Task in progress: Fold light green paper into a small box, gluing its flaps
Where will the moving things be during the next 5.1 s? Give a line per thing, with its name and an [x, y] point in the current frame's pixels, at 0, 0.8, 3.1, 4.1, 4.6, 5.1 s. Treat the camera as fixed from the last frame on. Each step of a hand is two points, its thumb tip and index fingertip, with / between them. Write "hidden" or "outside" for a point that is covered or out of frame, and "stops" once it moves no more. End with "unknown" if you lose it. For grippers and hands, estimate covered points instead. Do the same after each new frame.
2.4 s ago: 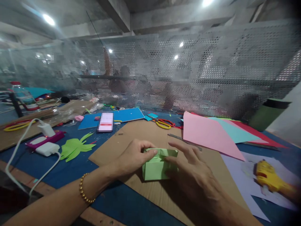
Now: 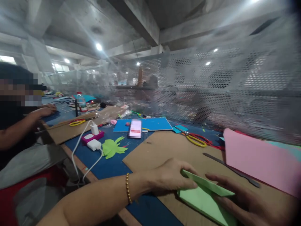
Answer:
stack of colored paper with pink top sheet: [263, 160] [263, 160] hidden [295, 156] outside [288, 155]
left hand: [198, 190]/[202, 181] [203, 190]/[202, 181] [178, 172]/[190, 158] [179, 171]/[190, 165] [180, 174]/[191, 168] [181, 175]/[192, 170]

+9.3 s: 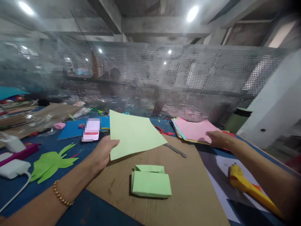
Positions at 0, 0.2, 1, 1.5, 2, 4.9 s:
folded light green paper box: [150, 182] [150, 182] [157, 162] [156, 172] [156, 172] [139, 137]
light green paper sheet: [134, 134] [133, 133] [136, 136] [112, 131] [106, 180] [180, 181]
stack of colored paper with pink top sheet: [197, 131] [209, 138] stops
left hand: [125, 141]/[125, 136] [125, 142]/[125, 136] [123, 143]/[126, 133] [117, 155]/[113, 140] unknown
right hand: [198, 132]/[200, 130] [186, 145]/[183, 143] [161, 171]/[163, 169] [126, 175]/[118, 159] [140, 208]/[125, 209] outside

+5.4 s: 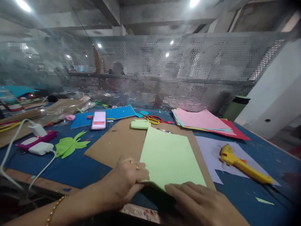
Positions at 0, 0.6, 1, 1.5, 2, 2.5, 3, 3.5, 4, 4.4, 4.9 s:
light green paper sheet: [170, 159] [173, 156] [177, 158] [156, 166] [161, 165] [148, 157] [148, 154] [146, 155] [147, 155] [149, 155] [150, 155]
right hand: [174, 209]/[169, 193] [200, 164]/[200, 155] [208, 169]/[217, 149] [200, 181]/[191, 171] [204, 194]/[193, 182] [193, 174]/[188, 169] [187, 166]/[180, 155] [194, 172]/[182, 159] [196, 175]/[182, 160] [198, 169]/[187, 157] [198, 174]/[188, 160]

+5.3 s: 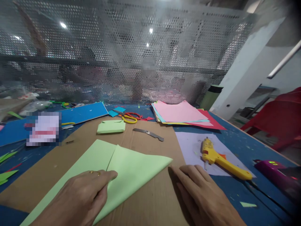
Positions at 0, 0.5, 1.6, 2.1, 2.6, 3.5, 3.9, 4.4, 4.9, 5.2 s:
light green paper sheet: [117, 173] [117, 173] [115, 175] [114, 175] [115, 175] [118, 168] [90, 170] [102, 161] [116, 169] [122, 184]
left hand: [105, 185]/[118, 176] [106, 185]/[119, 177] [103, 179]/[118, 170] [105, 176]/[119, 167] [103, 176]/[117, 172] [111, 201]/[118, 177] [109, 202]/[119, 174] [111, 195]/[117, 178] [102, 202]/[116, 180] [110, 222]/[116, 181]
right hand: [181, 184]/[169, 169] [180, 185]/[165, 163] unknown

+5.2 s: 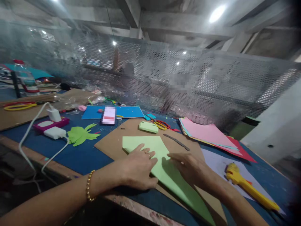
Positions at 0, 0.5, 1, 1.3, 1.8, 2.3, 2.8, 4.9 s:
light green paper sheet: [162, 166] [161, 161] [154, 158] [155, 160] [158, 162] [159, 161] [158, 161] [163, 171]
left hand: [158, 182]/[158, 163] [159, 183]/[159, 160] [137, 178]/[138, 155] [131, 174]/[131, 152] [129, 152]/[126, 155] [133, 154]/[134, 138] [132, 153]/[132, 138] [132, 146]/[139, 147]

